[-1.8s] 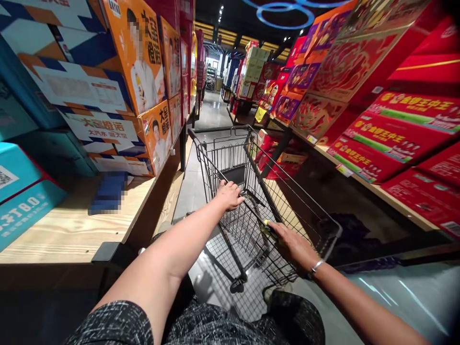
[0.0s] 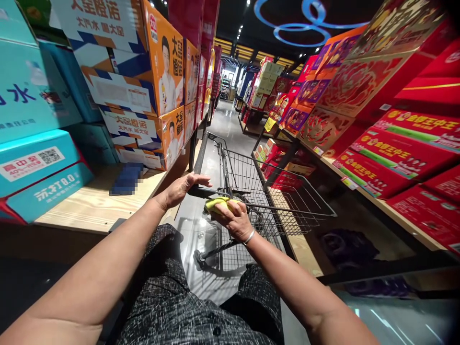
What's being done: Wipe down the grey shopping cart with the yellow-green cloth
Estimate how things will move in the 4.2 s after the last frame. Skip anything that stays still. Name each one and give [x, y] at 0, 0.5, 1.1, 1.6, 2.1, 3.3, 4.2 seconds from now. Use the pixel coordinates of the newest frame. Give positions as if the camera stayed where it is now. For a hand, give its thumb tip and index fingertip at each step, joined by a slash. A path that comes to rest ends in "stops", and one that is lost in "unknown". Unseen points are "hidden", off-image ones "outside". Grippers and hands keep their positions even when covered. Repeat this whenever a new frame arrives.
grey wire shopping cart: [255, 199] [260, 200] [258, 198] [257, 196] [256, 190] [255, 192] [250, 188]
yellow-green cloth: [216, 204] [234, 192] [269, 198] [212, 200] [234, 216] [241, 188] [269, 189]
left hand: [194, 177]/[212, 182] [230, 188]/[230, 179] [220, 192]/[222, 187] [215, 180]/[212, 181] [212, 187]/[208, 182] [223, 196]/[220, 190] [233, 195]/[233, 187]
right hand: [218, 218]/[208, 215] [235, 209]/[228, 194] [264, 212]/[267, 194] [214, 212]/[205, 209] [228, 218]/[224, 212] [245, 196]/[238, 186] [270, 197]/[265, 185]

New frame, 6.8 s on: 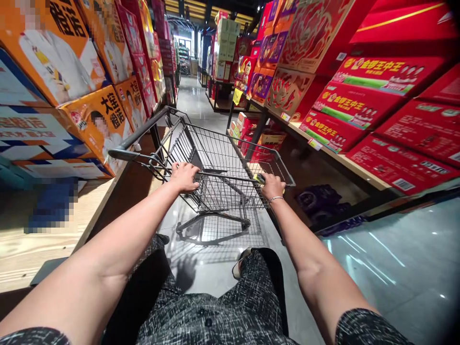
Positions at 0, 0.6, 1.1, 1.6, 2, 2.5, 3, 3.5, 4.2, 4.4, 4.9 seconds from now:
grey wire shopping cart: [214, 171] [214, 164] [210, 170] [205, 167] [204, 166] [209, 164] [212, 166] [213, 165] [217, 165] stops
yellow-green cloth: [259, 178] [240, 179] [268, 187] [258, 187] [232, 198] [247, 196] [264, 191] [282, 186] [283, 183] [286, 186] [272, 201]
left hand: [199, 184]/[200, 173] [233, 193]/[235, 184] [231, 190]/[234, 184] [223, 185]/[229, 180] [221, 186]/[229, 181] [222, 187]/[229, 181] [222, 187]/[229, 180] [224, 187]/[231, 179] [248, 193]/[250, 185] [251, 191]/[253, 183] [254, 190]/[256, 182]
right hand: [268, 185]/[262, 177] [249, 191]/[243, 176] [276, 195]/[271, 184] [264, 196]/[259, 182] [237, 209]/[228, 205] [249, 204]/[242, 198] unknown

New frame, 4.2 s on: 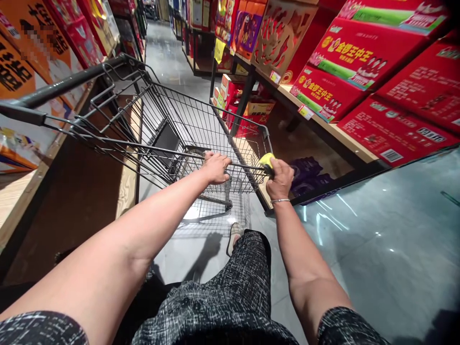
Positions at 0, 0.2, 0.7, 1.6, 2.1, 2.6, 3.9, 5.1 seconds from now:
grey wire shopping cart: [188, 144] [191, 144] [192, 142] [189, 147] [193, 154] [190, 146] [179, 150] [170, 149]
yellow-green cloth: [267, 161] [271, 163] [256, 180] [255, 167] [253, 180] [212, 179] [217, 204] [185, 200]
left hand: [228, 176]/[230, 165] [231, 173]/[234, 163] [234, 171]/[237, 162] [235, 174]/[234, 170] [233, 180]/[229, 182] [204, 172]/[201, 170] [193, 190]/[203, 184] [166, 185]/[179, 192]
right hand: [275, 177]/[272, 159] [271, 177]/[273, 162] [255, 191]/[256, 181] [258, 175]/[256, 166] [261, 193]/[257, 180] [223, 195]/[218, 174] [234, 206]/[217, 200] [188, 205]/[175, 204]

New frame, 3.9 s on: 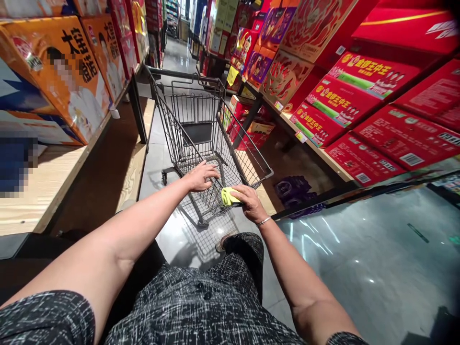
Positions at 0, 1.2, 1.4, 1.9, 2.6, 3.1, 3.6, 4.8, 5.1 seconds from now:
grey wire shopping cart: [205, 149] [201, 146] [199, 143] [197, 144] [191, 146] [190, 145] [186, 143] [183, 142] [182, 142]
yellow-green cloth: [229, 196] [201, 190] [192, 201] [199, 186] [215, 176] [192, 205] [208, 177] [181, 170] [207, 171]
left hand: [210, 182]/[219, 179] [195, 173]/[199, 183] [190, 172]/[190, 185] [184, 177]/[180, 184] [179, 176]/[177, 179] [174, 170]/[181, 177] [170, 165]/[175, 175] [173, 189]/[175, 177] [172, 185]/[172, 175]
right hand: [243, 200]/[231, 193] [203, 196]/[193, 193] [196, 207]/[189, 207] [203, 191]/[194, 187] [223, 181]/[214, 172] [190, 210]/[186, 211] [208, 183]/[199, 178] [188, 184]/[180, 168] [218, 176]/[207, 167]

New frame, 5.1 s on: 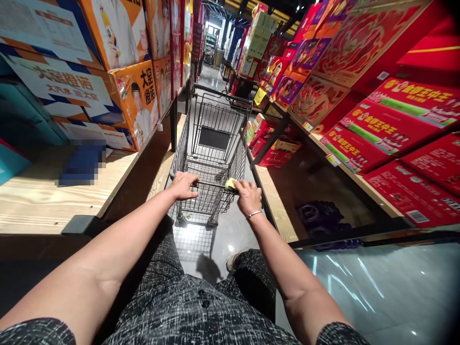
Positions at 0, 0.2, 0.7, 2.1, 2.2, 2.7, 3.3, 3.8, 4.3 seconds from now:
grey wire shopping cart: [212, 155] [214, 156] [211, 154] [212, 157] [212, 158] [220, 162] [235, 162] [239, 165] [240, 166]
yellow-green cloth: [231, 184] [236, 181] [229, 189] [236, 178] [236, 181] [233, 182] [210, 221] [236, 191] [217, 208]
left hand: [198, 193]/[199, 184] [201, 191]/[200, 184] [212, 191]/[221, 184] [211, 196]/[219, 191] [210, 197]/[218, 192] [215, 190]/[215, 190] [214, 192]/[213, 194] [212, 185]/[215, 194] [211, 191]/[212, 197]
right hand: [241, 191]/[232, 180] [247, 188]/[237, 178] [231, 198]/[223, 191] [241, 175]/[236, 176] [241, 177]/[236, 179] [240, 189]/[233, 178] [211, 228]/[205, 226] [240, 199]/[238, 188] [225, 213]/[217, 206]

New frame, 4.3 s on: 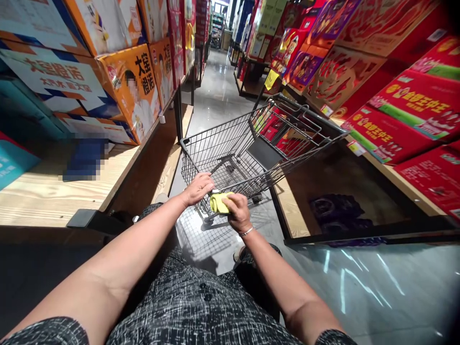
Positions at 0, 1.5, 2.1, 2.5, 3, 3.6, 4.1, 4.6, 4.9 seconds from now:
yellow-green cloth: [220, 202] [206, 201] [215, 189] [210, 204] [215, 181] [220, 170] [201, 167] [268, 169] [220, 180]
left hand: [213, 185]/[214, 191] [197, 175]/[201, 178] [195, 173]/[202, 170] [202, 175]/[199, 180] [194, 166]/[194, 169] [190, 160]/[189, 165] [192, 166]/[192, 170] [199, 186]/[207, 174] [201, 189]/[205, 174]
right hand: [229, 207]/[220, 200] [205, 212]/[198, 210] [219, 194]/[211, 189] [210, 209]/[204, 208] [217, 188]/[210, 183] [219, 177]/[213, 169] [207, 171]/[198, 165] [271, 180]/[267, 167] [224, 186]/[216, 178]

